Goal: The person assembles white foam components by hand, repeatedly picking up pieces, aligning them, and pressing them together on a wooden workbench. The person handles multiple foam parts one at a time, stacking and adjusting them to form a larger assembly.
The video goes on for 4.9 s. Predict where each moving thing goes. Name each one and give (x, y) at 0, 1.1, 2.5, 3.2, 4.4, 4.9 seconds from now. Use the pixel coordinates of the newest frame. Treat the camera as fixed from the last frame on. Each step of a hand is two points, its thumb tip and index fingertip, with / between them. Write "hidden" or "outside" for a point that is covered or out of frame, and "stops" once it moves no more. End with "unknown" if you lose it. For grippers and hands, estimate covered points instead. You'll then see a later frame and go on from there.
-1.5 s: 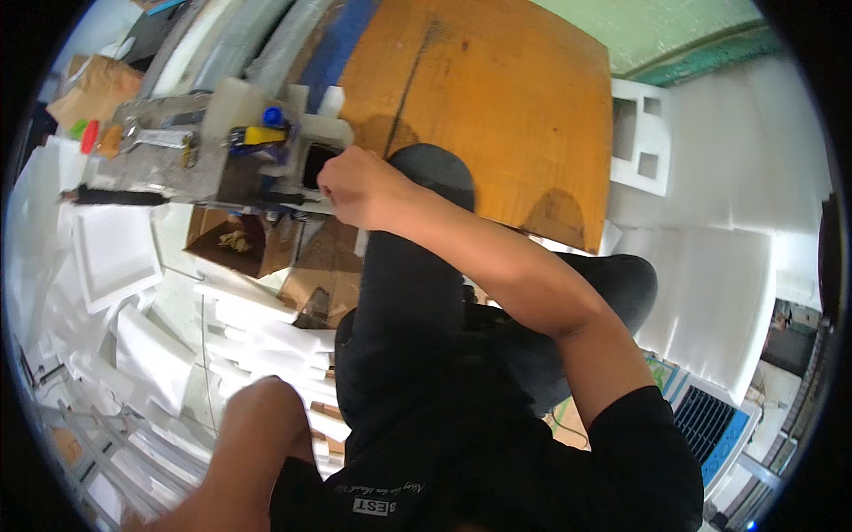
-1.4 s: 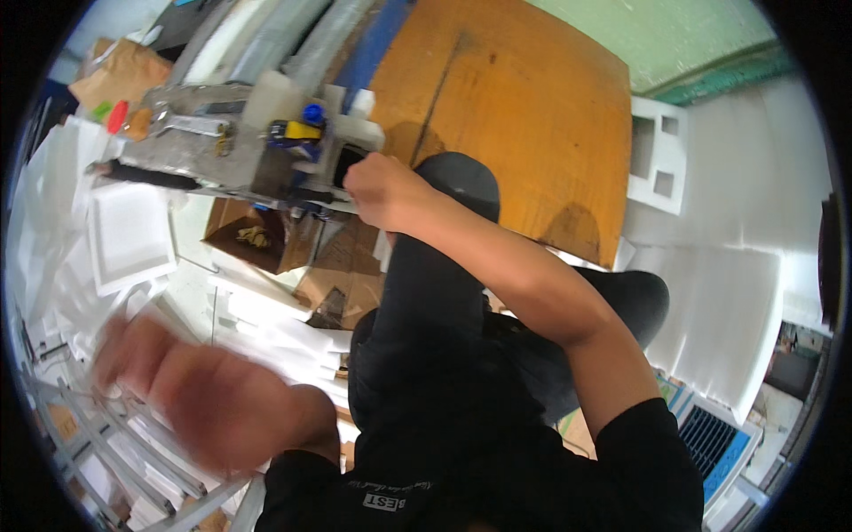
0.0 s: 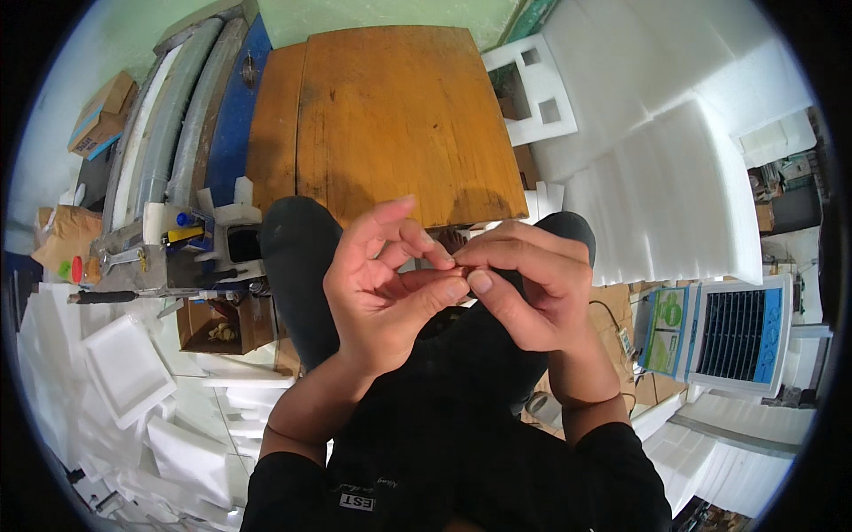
stack of white foam sheets: (706, 186) (719, 204) (712, 257) (422, 114) (402, 131) (402, 131)
left hand: (457, 288)/(405, 198) (381, 214)/(378, 192) (495, 198)/(487, 172) (321, 136)/(319, 153) (274, 209)/(255, 185) (306, 377)/(295, 377)
right hand: (479, 274)/(468, 258) (740, 286)/(722, 282) (734, 377)/(728, 362) (517, 120)/(496, 129) (501, 302)/(497, 289) (594, 211)/(583, 204)

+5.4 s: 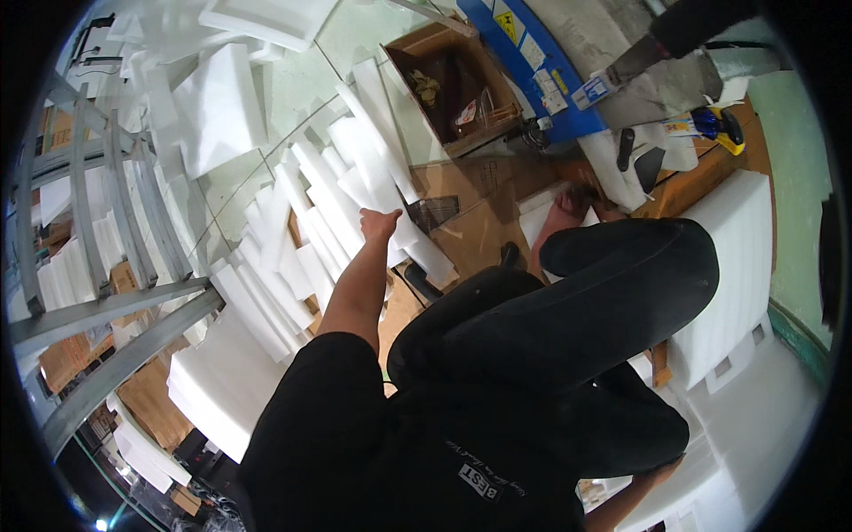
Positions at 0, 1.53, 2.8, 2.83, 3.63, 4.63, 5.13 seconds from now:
white foam sheet: (722, 273) (722, 273) (711, 281) (712, 279) (708, 278) (696, 257) (722, 262)
white foam strip: hidden outside (763, 296) (762, 294) (766, 126) hidden (784, 88)
left hand: (398, 212)/(364, 214) (592, 142)/(594, 52) (676, 280)/(698, 289) (675, 280)/(697, 289) (680, 363)/(694, 354) (690, 406)/(716, 397) (686, 385)/(697, 374)
right hand: (681, 454)/(671, 438) (719, 420)/(750, 393) (743, 346)/(755, 340) (742, 345)/(754, 338) (769, 226)/(787, 193) unknown

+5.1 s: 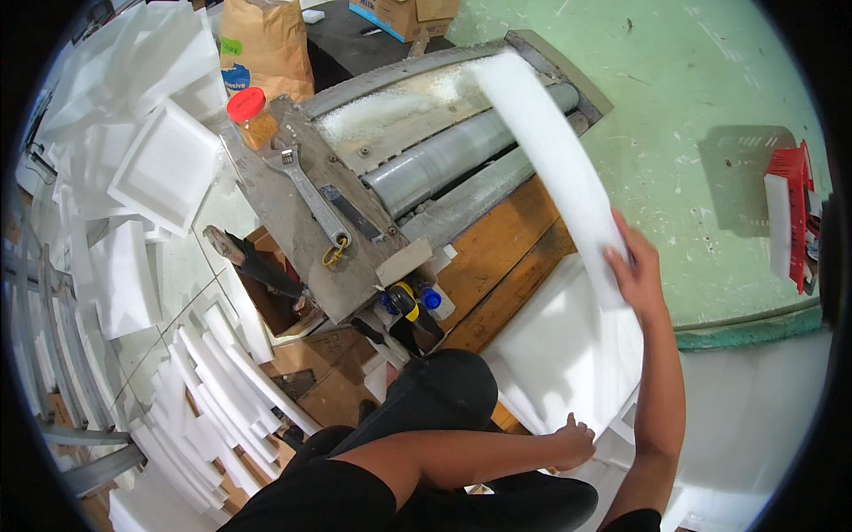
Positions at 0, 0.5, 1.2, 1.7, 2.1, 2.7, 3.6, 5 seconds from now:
white foam sheet: (566, 352) (557, 353) (597, 361) (582, 376) stops
white foam strip: (559, 166) (509, 150) (690, 302) (585, 384) (568, 379) (562, 377) (554, 386) (551, 393)
left hand: (569, 466)/(583, 451) (552, 422)/(568, 409) (547, 375)/(568, 364) (592, 315)/(580, 286) (568, 326)/(560, 287) (561, 318)/(552, 282) (558, 317)/(551, 286) (558, 308)/(540, 283)
right hand: (609, 250)/(616, 207) (550, 186)/(549, 149) (685, 352)/(685, 327) (594, 445)/(613, 421) (587, 434)/(601, 410) (585, 430)/(597, 406) (581, 430)/(590, 404) (577, 424)/(587, 404)

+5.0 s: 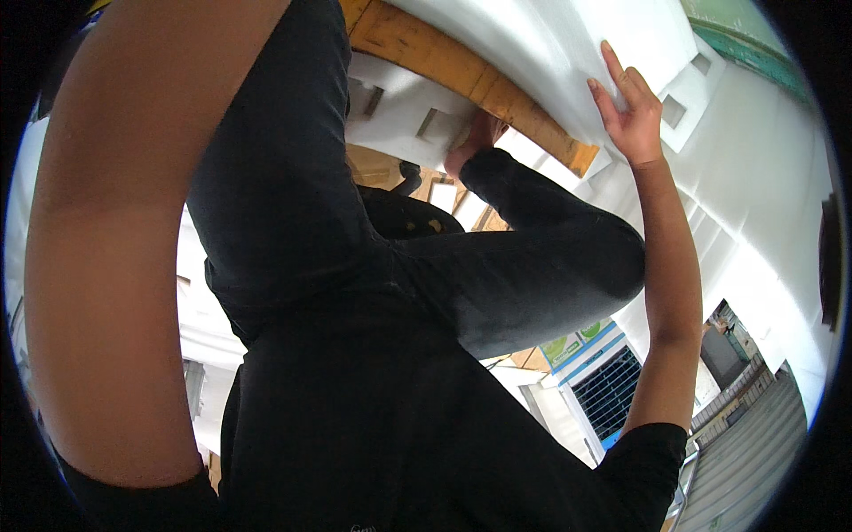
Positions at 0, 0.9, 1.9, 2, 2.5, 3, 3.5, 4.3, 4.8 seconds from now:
white foam strip: (526, 27) (558, 11) (537, 14) (535, 10) (521, 18) (545, 9) (552, 26) (561, 43) (555, 50)
left hand: outside (591, 3)/outside (585, 2)/outside (591, 1)/outside outside outside unknown
right hand: (592, 83)/(599, 43) (598, 76)/(616, 38) (587, 62)/(610, 38) (572, 30)/(595, 5) (551, 12)/outside (547, 7)/outside (624, 68)/(660, 77) (648, 69)/(673, 70) (646, 83)/(664, 80)

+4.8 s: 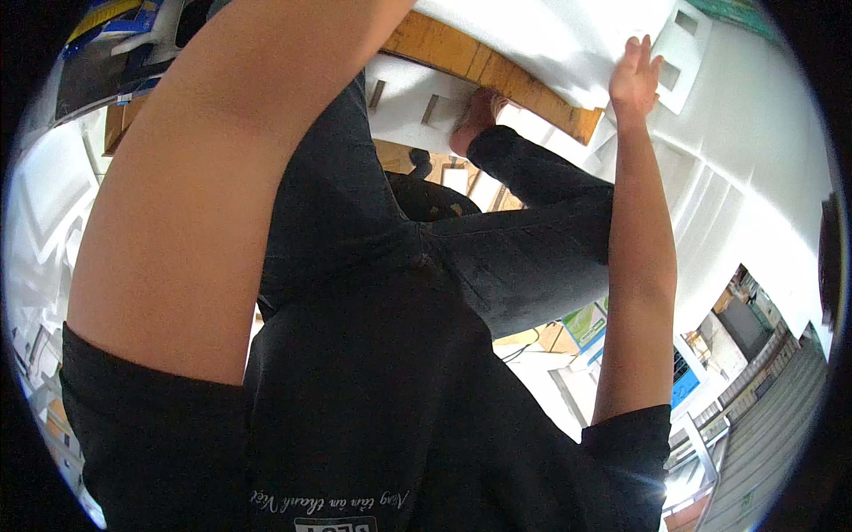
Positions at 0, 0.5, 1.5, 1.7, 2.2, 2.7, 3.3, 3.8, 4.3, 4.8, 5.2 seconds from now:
white foam sheet: outside outside outside outside (605, 14) outside outside outside outside outside outside
white foam strip: (539, 20) (530, 6) outside (584, 85) hidden hidden hidden hidden hidden hidden hidden
white foam strip: hidden hidden hidden outside outside (732, 83) (744, 123) (736, 98) outside hidden hidden
right hand: (631, 40)/(649, 37) outside (549, 9)/outside (617, 93)/(605, 67) (528, 31)/(541, 13) (715, 116)/(707, 102) (724, 147)/(720, 131) (721, 133)/(713, 112) (677, 40)/(709, 22) unknown

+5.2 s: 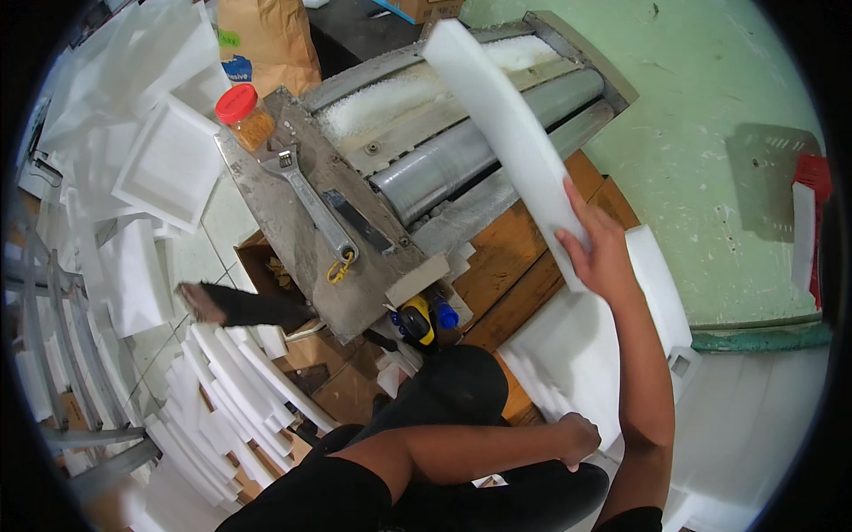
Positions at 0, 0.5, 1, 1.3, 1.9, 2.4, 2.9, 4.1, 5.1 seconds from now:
white foam sheet: (586, 348) (566, 340) (594, 339) (593, 352) (606, 364) (593, 374) stops
white foam strip: (516, 140) (454, 55) (559, 110) (567, 192) (680, 261) (605, 355) (593, 363) (573, 364) (575, 376)
left hand: (566, 471)/(578, 451) (580, 481)/(600, 463) (573, 472)/(581, 451) (564, 455)/(576, 433) (548, 328)/(572, 315) (604, 287)/(595, 253) (597, 318)/(582, 286) (578, 323)/(561, 292) unknown
right hand: (564, 232)/(569, 179) (470, 77)/(472, 35) (611, 197)/(619, 145) (622, 286)/(625, 237) (708, 335)/(681, 301) (620, 428)/(635, 410) (610, 426)/(623, 401) (606, 426)/(613, 402) (600, 420)/(609, 398)

